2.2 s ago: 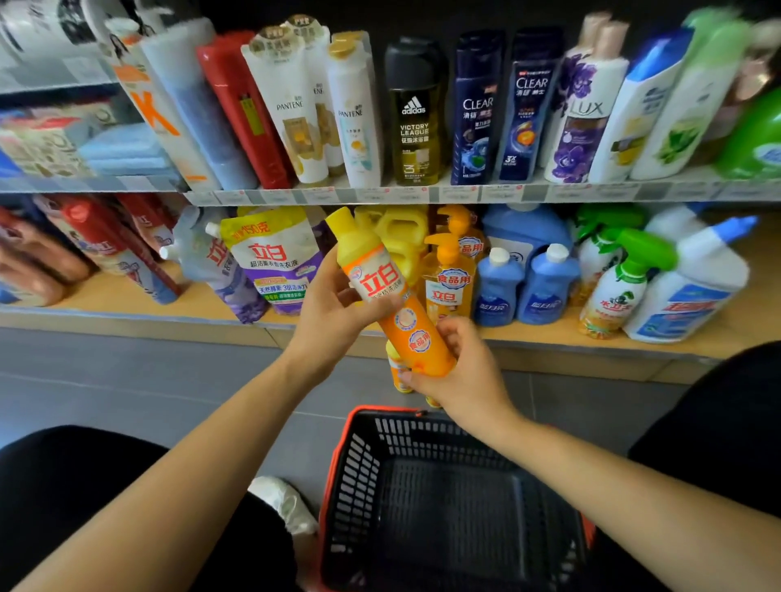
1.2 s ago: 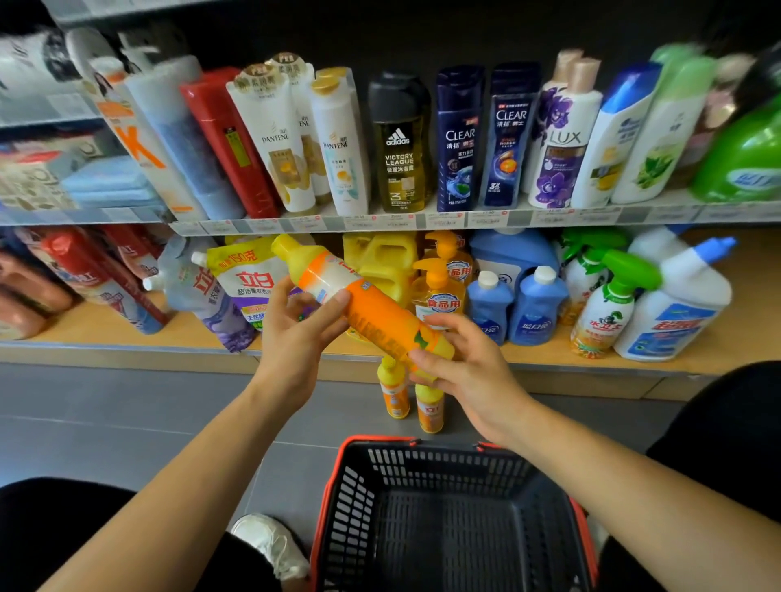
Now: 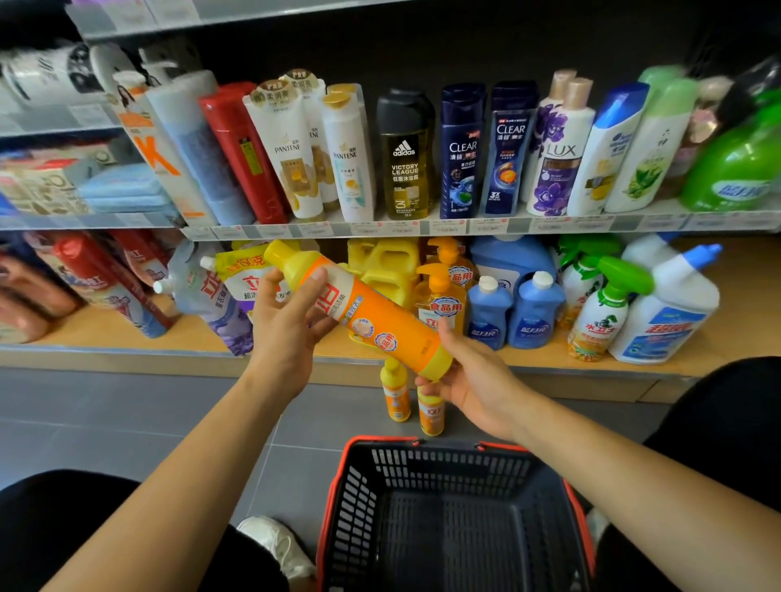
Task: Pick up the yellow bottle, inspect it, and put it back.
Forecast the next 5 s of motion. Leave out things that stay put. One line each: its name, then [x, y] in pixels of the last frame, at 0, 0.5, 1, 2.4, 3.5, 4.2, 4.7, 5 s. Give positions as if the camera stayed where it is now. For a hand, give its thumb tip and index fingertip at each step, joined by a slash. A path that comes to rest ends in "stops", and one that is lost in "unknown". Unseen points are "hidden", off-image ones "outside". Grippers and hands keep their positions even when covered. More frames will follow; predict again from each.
yellow dish soap bottle with orange label: [362, 312] [362, 314] [405, 357] [414, 392] [416, 379] [418, 398] [425, 392] [423, 386]
left hand: [323, 272]/[307, 269] [324, 276]/[314, 263] [412, 341]/[391, 299] [367, 300]/[387, 274] [400, 316]/[405, 291] [381, 315]/[391, 302] [386, 325]/[393, 306] [375, 311]/[393, 300]
right hand: [437, 324]/[411, 342] [430, 337]/[405, 363] [390, 383]/[400, 326] [415, 395]/[385, 368] [397, 372]/[397, 333] [394, 383]/[392, 353] [398, 380]/[397, 349] [398, 379]/[398, 350]

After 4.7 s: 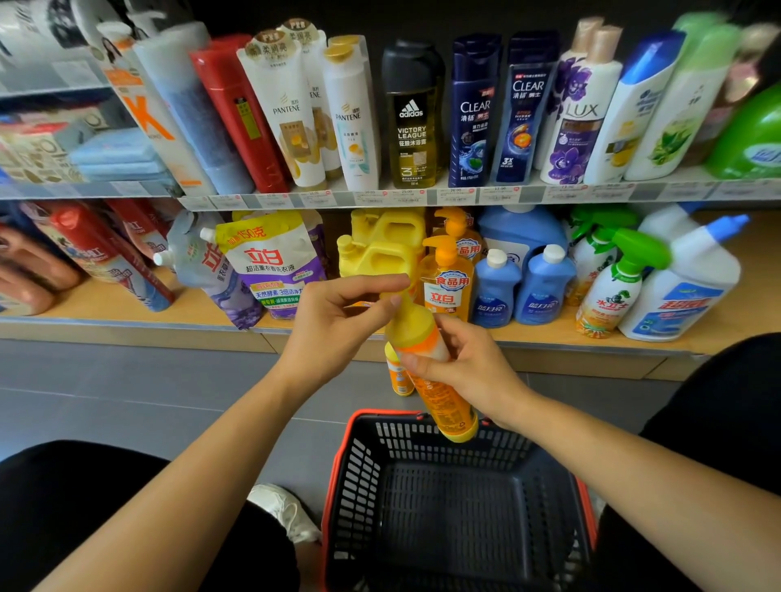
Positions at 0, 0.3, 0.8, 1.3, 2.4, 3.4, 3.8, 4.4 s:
yellow dish soap bottle with orange label: [431, 366] [429, 360] [446, 304] [419, 314] [437, 332] [436, 342] [440, 317] [406, 312]
left hand: [391, 298]/[398, 278] [379, 283]/[398, 271] [425, 389]/[425, 343] [410, 327]/[395, 285] [406, 318]/[408, 286] [398, 309]/[402, 287] [426, 387]/[430, 338] [370, 340]/[360, 319]
right hand: [403, 354]/[402, 322] [403, 353]/[403, 324] [466, 280]/[454, 270] [457, 305]/[464, 287] [415, 352]/[421, 301] [413, 350]/[416, 308] [435, 314]/[444, 274] [452, 305]/[462, 274]

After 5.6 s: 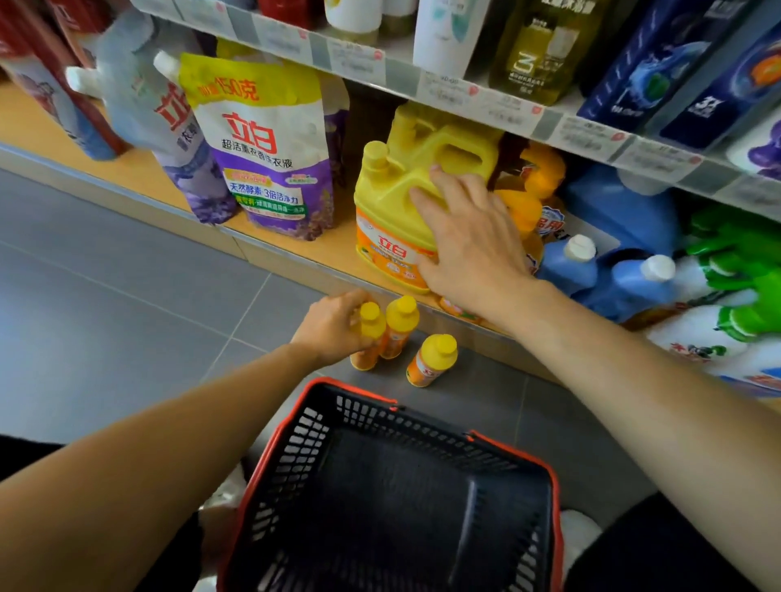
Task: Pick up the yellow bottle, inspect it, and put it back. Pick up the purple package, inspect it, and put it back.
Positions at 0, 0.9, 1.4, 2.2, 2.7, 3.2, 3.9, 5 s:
purple and white detergent pouch with yellow top: [262, 146] [269, 137] [239, 165] hidden hidden hidden hidden hidden
left hand: [377, 344]/[372, 312] [268, 139]/[242, 52] [236, 142]/[232, 134] [348, 163]/[329, 167] [377, 258]/[396, 205] [666, 245]/[629, 242] [706, 344]/[754, 247] [595, 318]/[637, 237]
right hand: [419, 255]/[417, 185] [411, 202]/[415, 160] [409, 207]/[414, 156] [405, 154]/[411, 240] [714, 179]/outside [766, 262]/outside [721, 335]/[699, 376] [692, 327]/[627, 332]

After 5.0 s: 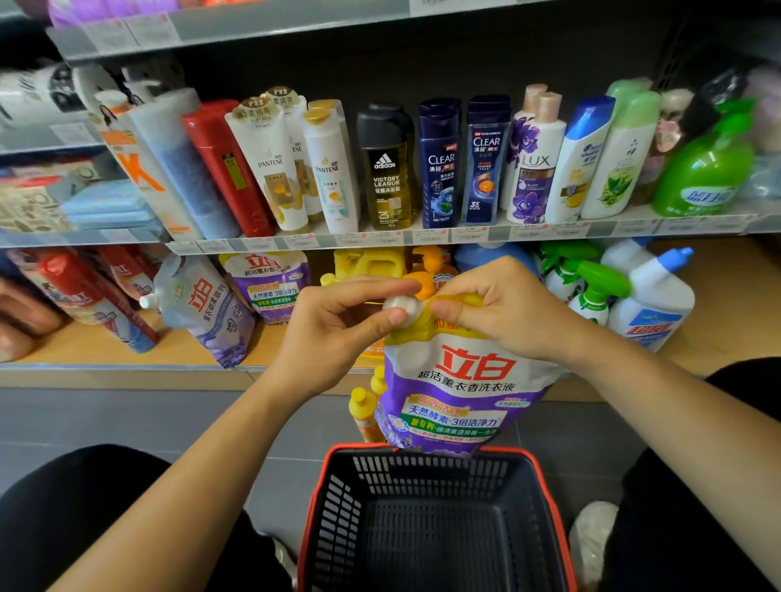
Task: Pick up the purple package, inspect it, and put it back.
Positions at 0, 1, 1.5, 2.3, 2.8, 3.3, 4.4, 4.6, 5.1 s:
purple and white detergent pouch with yellow top: [461, 378] [394, 347] [401, 340] [422, 287] [418, 338] [425, 348] [446, 361] [420, 338] [263, 375]
left hand: [396, 309]/[404, 279] [383, 302]/[384, 318] [387, 275]/[385, 298] [387, 369]/[394, 351] [341, 376]/[359, 365] [350, 387]/[357, 379] [368, 369]/[364, 340] [337, 342]/[343, 338] [255, 319]/[249, 333]
right hand: [431, 301]/[425, 313] [394, 370]/[406, 340] [414, 311]/[425, 333] [477, 264]/[463, 267] [472, 313]/[464, 309] [480, 337]/[472, 337] [468, 319]/[485, 344] [460, 287]/[486, 315] [354, 285]/[350, 279]

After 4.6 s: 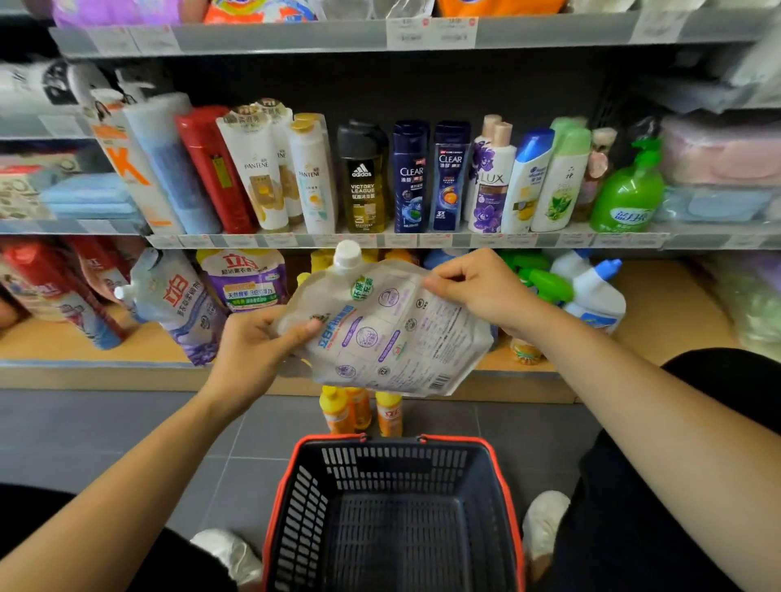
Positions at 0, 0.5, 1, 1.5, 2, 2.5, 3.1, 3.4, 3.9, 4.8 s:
purple and white detergent pouch with yellow top: [388, 327] [240, 360] [248, 414] [282, 429] stops
purple and white detergent pouch with yellow top: [245, 280] [245, 280] [245, 280] [245, 280] [246, 278] [251, 279] [253, 287] [240, 299] [231, 305] [428, 352]
left hand: [313, 322]/[319, 319] [237, 302]/[230, 316] [236, 383]/[225, 394] [268, 341]/[264, 361] [256, 303]/[236, 294] [250, 301]/[221, 294] [236, 291]/[239, 302] [222, 291]/[222, 303] [203, 273]/[189, 298] [361, 320]/[371, 299]
right hand: [423, 278]/[445, 304] [330, 279]/[326, 274] [308, 319]/[304, 277] [316, 307]/[311, 274] [312, 307]/[327, 280] [311, 306]/[327, 278] [311, 304]/[326, 276] [315, 308]/[324, 277] [301, 277]/[314, 236] [393, 317]/[394, 322]

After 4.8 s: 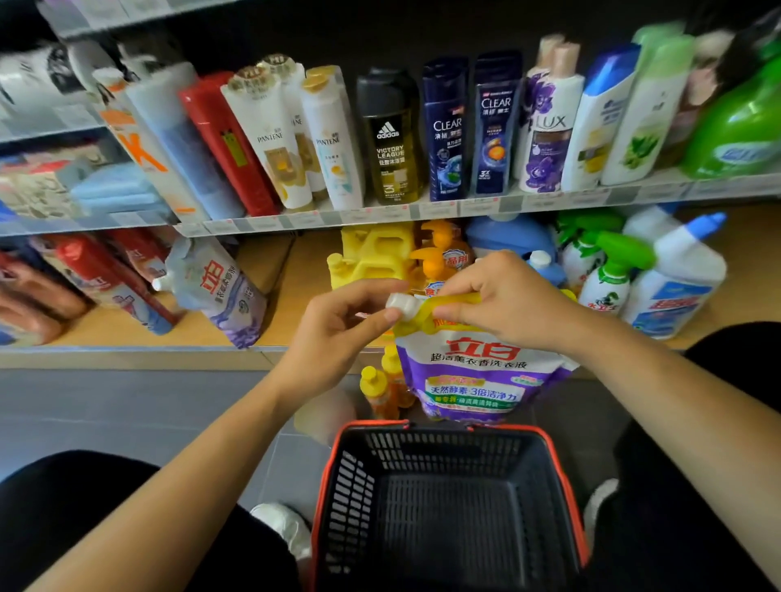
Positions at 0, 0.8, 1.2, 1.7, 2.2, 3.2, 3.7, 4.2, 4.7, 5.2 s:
purple and white detergent pouch with yellow top: [473, 360] [465, 367] [461, 359] [464, 319] [446, 299] [416, 368] [435, 344] [454, 331] [456, 320] [454, 306]
left hand: [393, 313]/[403, 288] [399, 312]/[407, 303] [399, 318]/[397, 287] [398, 379]/[399, 355] [374, 312]/[367, 333] [414, 326]/[408, 318] [416, 339]/[420, 277] [410, 377]/[410, 321] [377, 353]/[369, 353] [392, 340]/[400, 328]
right hand: [430, 308]/[432, 313] [425, 316]/[420, 320] [431, 302]/[422, 302] [472, 234]/[463, 218] [531, 227]/[532, 214] [444, 301]/[434, 301] [457, 266]/[443, 281] [479, 254]/[466, 267] [494, 235]/[481, 247] [504, 228]/[488, 242]

